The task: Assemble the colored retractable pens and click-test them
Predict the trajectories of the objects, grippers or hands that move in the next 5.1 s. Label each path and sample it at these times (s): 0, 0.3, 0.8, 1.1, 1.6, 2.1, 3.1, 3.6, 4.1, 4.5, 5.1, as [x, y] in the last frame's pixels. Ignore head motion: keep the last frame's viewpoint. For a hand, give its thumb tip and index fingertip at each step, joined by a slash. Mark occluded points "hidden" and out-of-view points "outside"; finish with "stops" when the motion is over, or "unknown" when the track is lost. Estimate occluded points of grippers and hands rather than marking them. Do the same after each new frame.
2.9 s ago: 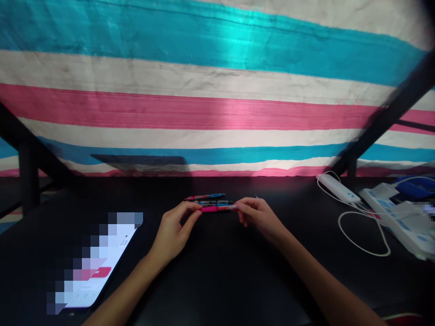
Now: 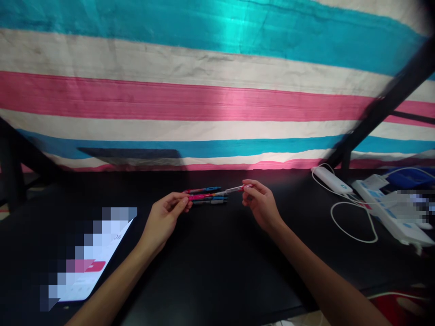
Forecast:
pink retractable pen: [217, 194] [217, 195] [214, 201] [213, 202] [213, 200] [212, 204] [216, 203] [217, 206] [240, 201] [260, 206] [258, 208]
left hand: [190, 200]/[190, 199] [192, 201]/[191, 201] [196, 207]/[194, 203] [195, 205]/[194, 202] [194, 204]/[193, 201] [194, 205]/[192, 201] [198, 205]/[197, 222] [194, 214]/[204, 210] [213, 231]/[220, 217] [207, 224]/[212, 223] [205, 221]/[208, 222]
right hand: [246, 188]/[245, 183] [244, 190]/[242, 184] [231, 200]/[233, 201] [232, 197]/[230, 198] [228, 207]/[228, 200] [230, 203]/[232, 213] [231, 202]/[229, 198] [233, 196]/[238, 208] [253, 179]/[248, 182] [269, 179]/[274, 192] [265, 181]/[268, 193]

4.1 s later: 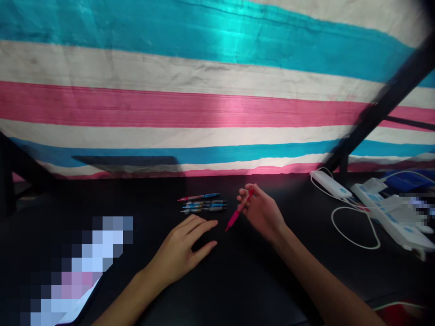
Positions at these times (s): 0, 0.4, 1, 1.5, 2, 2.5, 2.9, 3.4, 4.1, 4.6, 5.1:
pink retractable pen: [240, 209] [260, 214] [258, 216] [258, 216] [270, 203] [261, 204] [252, 207] [257, 204] [263, 215] stops
gray retractable pen: [203, 210] [203, 210] [203, 210] [203, 210] [209, 214] [207, 216] [205, 215] [208, 210] [214, 211] [199, 215] [210, 210]
left hand: [212, 242]/[219, 226] [206, 234]/[211, 233] [204, 231]/[207, 231] [198, 227]/[202, 214] [195, 224]/[197, 219] [194, 225]/[197, 222] [195, 221]/[197, 218] [197, 218]/[198, 214] [212, 235]/[210, 231] [196, 220]/[200, 208] [192, 216]/[194, 209]
right hand: [253, 186]/[248, 189] [269, 186]/[274, 199] [265, 188]/[268, 201] [265, 189]/[269, 201] [266, 187]/[262, 181] [253, 200]/[252, 199] [248, 211]/[247, 206] [246, 201]/[249, 197] [215, 224]/[212, 225] [222, 218]/[218, 226] [233, 209]/[229, 204]

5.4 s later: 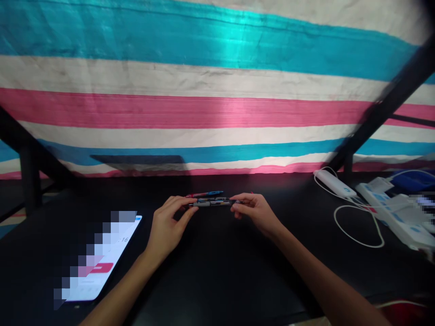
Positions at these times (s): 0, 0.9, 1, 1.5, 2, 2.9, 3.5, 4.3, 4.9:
gray retractable pen: [213, 204] [208, 234] [207, 236] [213, 207] [217, 206] [216, 206] [217, 206] [219, 198] [220, 198]
left hand: [195, 209]/[196, 203] [195, 223]/[195, 232] [193, 225]/[194, 233] [200, 215]/[200, 206] [194, 209]/[195, 217] [193, 208]/[195, 208] [194, 208]/[196, 205] [190, 203]/[190, 201] [190, 203]/[189, 202]
right hand: [234, 207]/[230, 201] [215, 233]/[216, 247] [213, 236]/[215, 249] [228, 212]/[223, 208] [232, 207]/[229, 200] [232, 204]/[227, 208] [233, 205]/[230, 201] [242, 198]/[242, 192] [247, 197]/[249, 184]

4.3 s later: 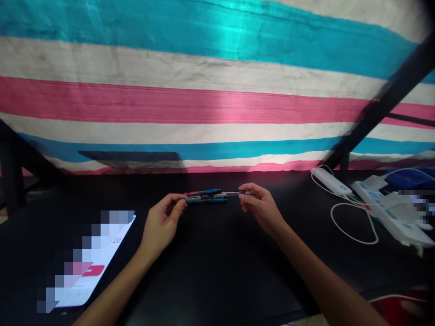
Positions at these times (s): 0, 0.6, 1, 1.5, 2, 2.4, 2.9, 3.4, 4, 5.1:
gray retractable pen: [217, 197] [217, 196] [216, 198] [215, 205] [213, 206] [213, 210] [214, 207] [213, 207] [216, 207] [217, 206]
left hand: [186, 202]/[187, 199] [186, 202]/[186, 200] [186, 203]/[187, 200] [193, 209]/[194, 204] [193, 208]/[193, 203] [193, 209]/[194, 204] [192, 209]/[193, 204] [192, 208]/[192, 204] [199, 210]/[200, 213] [197, 212]/[200, 209]
right hand: [240, 196]/[240, 191] [245, 195]/[247, 182] [242, 197]/[244, 184] [230, 208]/[232, 201] [229, 208]/[228, 206] [228, 208]/[228, 212] [226, 211]/[225, 208] [227, 208]/[227, 214] [227, 211]/[227, 205] [232, 202]/[229, 202]

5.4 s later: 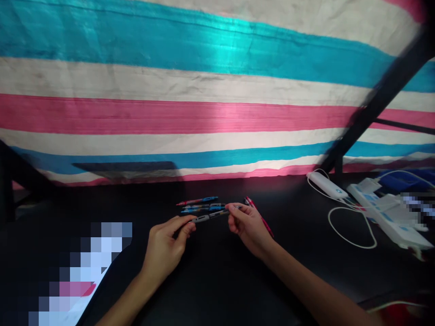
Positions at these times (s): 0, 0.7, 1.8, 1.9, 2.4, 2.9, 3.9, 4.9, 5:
gray retractable pen: [215, 215] [259, 220] [264, 216] [266, 210] [270, 206] [261, 211] [250, 203] stops
blue retractable pen: [203, 210] [203, 210] [203, 210] [203, 210] [203, 210] [205, 215] [209, 227] [209, 218] [210, 217]
left hand: [194, 225]/[198, 220] [206, 240]/[212, 239] [202, 233]/[206, 229] [199, 229]/[203, 221] [194, 224]/[196, 210] [192, 225]/[197, 220] [217, 248]/[213, 252] [194, 224]/[192, 222] [193, 225]/[192, 222]
right hand: [231, 206]/[228, 209] [263, 190]/[268, 205] [269, 185]/[270, 198] [270, 183]/[268, 192] [261, 199]/[258, 193] [253, 200]/[253, 201] [214, 236]/[212, 243] [233, 207]/[226, 211] [236, 201]/[225, 210]

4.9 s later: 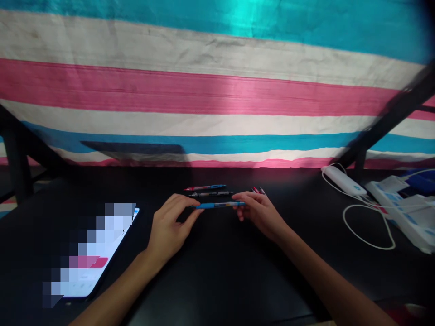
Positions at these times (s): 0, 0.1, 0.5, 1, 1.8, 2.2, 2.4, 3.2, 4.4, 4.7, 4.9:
blue retractable pen: [219, 205] [220, 204] [219, 200] [218, 211] [213, 227] [216, 216] [218, 200] [217, 200] [218, 202] [223, 197] [221, 193]
left hand: [201, 210]/[199, 208] [201, 211]/[199, 208] [200, 210]/[198, 207] [200, 212]/[204, 205] [200, 208]/[190, 224] [201, 211]/[196, 215] [200, 207]/[198, 200] [198, 204]/[196, 199] [201, 205]/[198, 201] [199, 204]/[197, 199] [195, 200]/[193, 195]
right hand: [243, 195]/[234, 200] [246, 190]/[234, 199] [241, 196]/[235, 205] [233, 214]/[234, 226] [222, 226]/[231, 241] [226, 221]/[225, 221] [235, 206]/[236, 203] [237, 206]/[239, 201] [237, 201]/[234, 202] [242, 201]/[243, 194] [247, 197]/[247, 190]

